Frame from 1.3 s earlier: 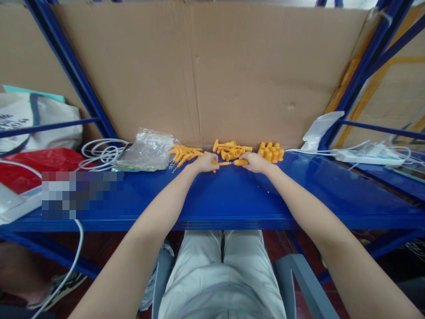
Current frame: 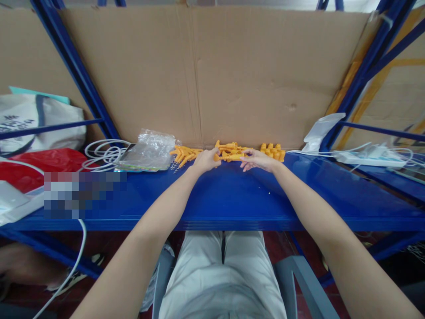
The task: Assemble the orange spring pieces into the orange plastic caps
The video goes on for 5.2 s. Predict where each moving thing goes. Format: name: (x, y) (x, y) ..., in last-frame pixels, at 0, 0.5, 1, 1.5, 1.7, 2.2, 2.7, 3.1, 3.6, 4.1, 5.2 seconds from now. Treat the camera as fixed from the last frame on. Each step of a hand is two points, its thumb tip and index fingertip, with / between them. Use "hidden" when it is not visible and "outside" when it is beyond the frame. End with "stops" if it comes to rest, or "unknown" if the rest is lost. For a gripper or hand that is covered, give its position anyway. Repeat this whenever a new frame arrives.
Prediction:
right hand: (238, 157)/(239, 155) (237, 154)/(240, 158) (237, 151)/(239, 160) (237, 152)/(241, 161) (240, 148)/(241, 162) (236, 154)/(239, 160) (236, 161)/(237, 155) (237, 159)/(235, 152) (236, 161)/(234, 162) (233, 155)/(241, 164) (234, 160)/(234, 156)

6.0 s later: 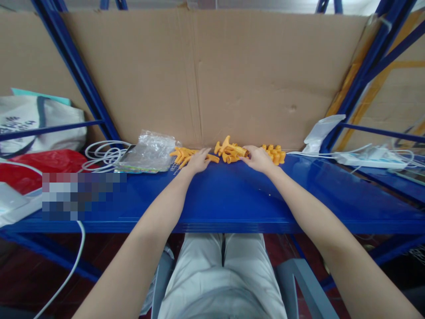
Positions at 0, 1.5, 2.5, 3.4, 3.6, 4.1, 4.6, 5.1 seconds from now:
orange T-handle corkscrew: (226, 144) (252, 140) (242, 143) stops
orange plastic cap: (240, 151) (261, 147) (248, 151) (247, 152) (246, 152) (250, 154) (250, 154) hidden
orange T-handle corkscrew: (210, 158) (218, 171) (219, 171) (220, 172) (219, 171) (219, 172) (225, 169) (225, 163)
orange plastic cap: hidden hidden hidden hidden hidden (262, 157) (259, 160) (248, 162)
left hand: (209, 159)/(212, 150) (217, 167)/(223, 167) (218, 167)/(224, 166) (219, 167)/(224, 166) (218, 167)/(223, 166) (215, 169)/(224, 168) (217, 169)/(219, 170) (219, 165)/(221, 163)
right hand: (239, 156)/(238, 149) (256, 149)/(258, 144) (246, 157)/(247, 152) (250, 157)/(249, 153) (249, 154)/(248, 150) (263, 155)/(262, 152) (255, 161)/(260, 157) (249, 166)/(242, 161)

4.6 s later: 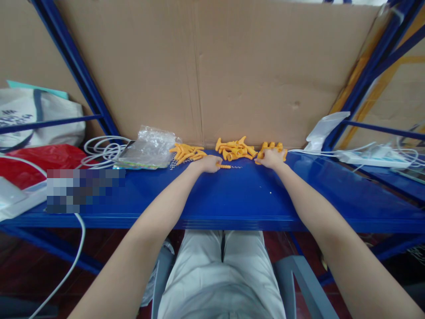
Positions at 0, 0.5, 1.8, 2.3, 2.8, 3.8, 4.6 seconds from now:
orange T-handle corkscrew: (225, 167) (226, 160) (227, 157) stops
orange plastic cap: (260, 158) (249, 160) (243, 157) stops
left hand: (217, 167)/(220, 167) (219, 162)/(221, 160) (223, 159)/(226, 155) stops
right hand: (256, 158)/(261, 154) (250, 163)/(242, 158) (240, 162)/(237, 154) (243, 151)/(243, 157) (241, 155)/(241, 156) (241, 152)/(241, 159) (240, 156)/(243, 156)

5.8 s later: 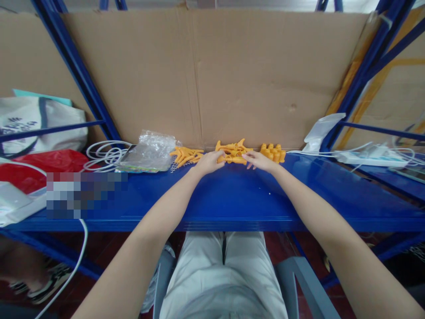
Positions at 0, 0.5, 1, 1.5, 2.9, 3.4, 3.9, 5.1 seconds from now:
orange T-handle corkscrew: (224, 159) (221, 160) (228, 149) (263, 133) (242, 144) stops
orange plastic cap: (240, 160) (235, 163) (239, 157) (259, 146) (251, 153) (251, 153) (251, 153) hidden
orange T-handle corkscrew: hidden hidden hidden (213, 162) (217, 163) (219, 167) (225, 167) (224, 165)
orange plastic cap: hidden hidden hidden hidden (269, 160) (267, 162) (260, 160) (240, 164)
left hand: (221, 162)/(224, 158) (220, 164)/(222, 162) (224, 157)/(228, 144) (211, 165)/(218, 162) (213, 167)/(221, 161) (216, 163)/(223, 162) (218, 167)/(221, 168) (221, 170)/(222, 165)
right hand: (239, 156)/(240, 160) (235, 166)/(232, 162) (240, 162)/(230, 158) (258, 144)/(254, 140) (267, 155)/(266, 151) (264, 159)/(267, 160) (258, 165)/(259, 162) (238, 166)/(232, 162)

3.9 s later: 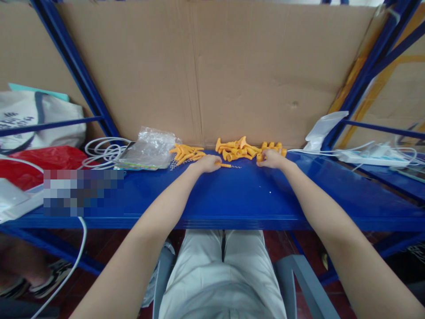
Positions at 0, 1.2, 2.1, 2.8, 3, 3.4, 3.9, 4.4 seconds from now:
orange T-handle corkscrew: (225, 165) (224, 163) (225, 157) stops
orange plastic cap: (260, 159) (240, 162) (242, 156) (241, 157) stops
left hand: (218, 165)/(221, 166) (221, 168)/(222, 163) (221, 161)/(221, 155) stops
right hand: (258, 163)/(260, 160) (238, 164)/(232, 160) (243, 160)/(242, 152) (241, 152)/(241, 156) (241, 159)/(242, 156) (242, 149)/(244, 161) (240, 156)/(242, 158) (239, 155)/(243, 162)

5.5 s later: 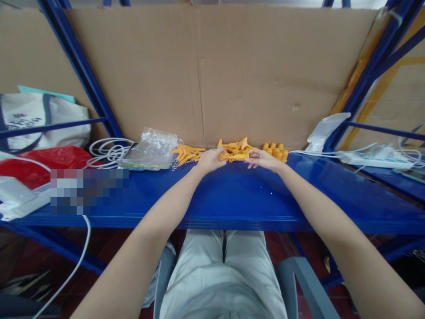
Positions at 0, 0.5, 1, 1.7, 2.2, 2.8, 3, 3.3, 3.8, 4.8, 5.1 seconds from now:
orange T-handle corkscrew: (226, 157) (227, 157) (227, 156) (225, 159) (229, 157) (229, 158) (229, 158) (229, 157) (221, 144) stops
orange plastic cap: (242, 157) (242, 157) (242, 157) (237, 160) (239, 158) (239, 159) (239, 159) (239, 159) (229, 149) hidden hidden
orange T-handle corkscrew: hidden hidden hidden hidden (207, 158) (203, 157) (205, 158) (211, 167) (213, 169) stops
left hand: (223, 161)/(223, 154) (225, 161)/(225, 153) (224, 160)/(224, 153) (222, 163)/(224, 157) (207, 159)/(211, 158) (200, 160)/(202, 156) (201, 160)/(204, 158) (215, 162)/(214, 161) (215, 163)/(215, 164) stops
right hand: (240, 158)/(244, 157) (242, 146)/(247, 164) (244, 145)/(242, 160) (235, 170)/(228, 167) (241, 163)/(237, 165) (240, 164)/(236, 165) (240, 164)/(236, 165) (240, 163)/(237, 165) (230, 152)/(226, 152) (219, 153)/(217, 151) (216, 151)/(217, 152)

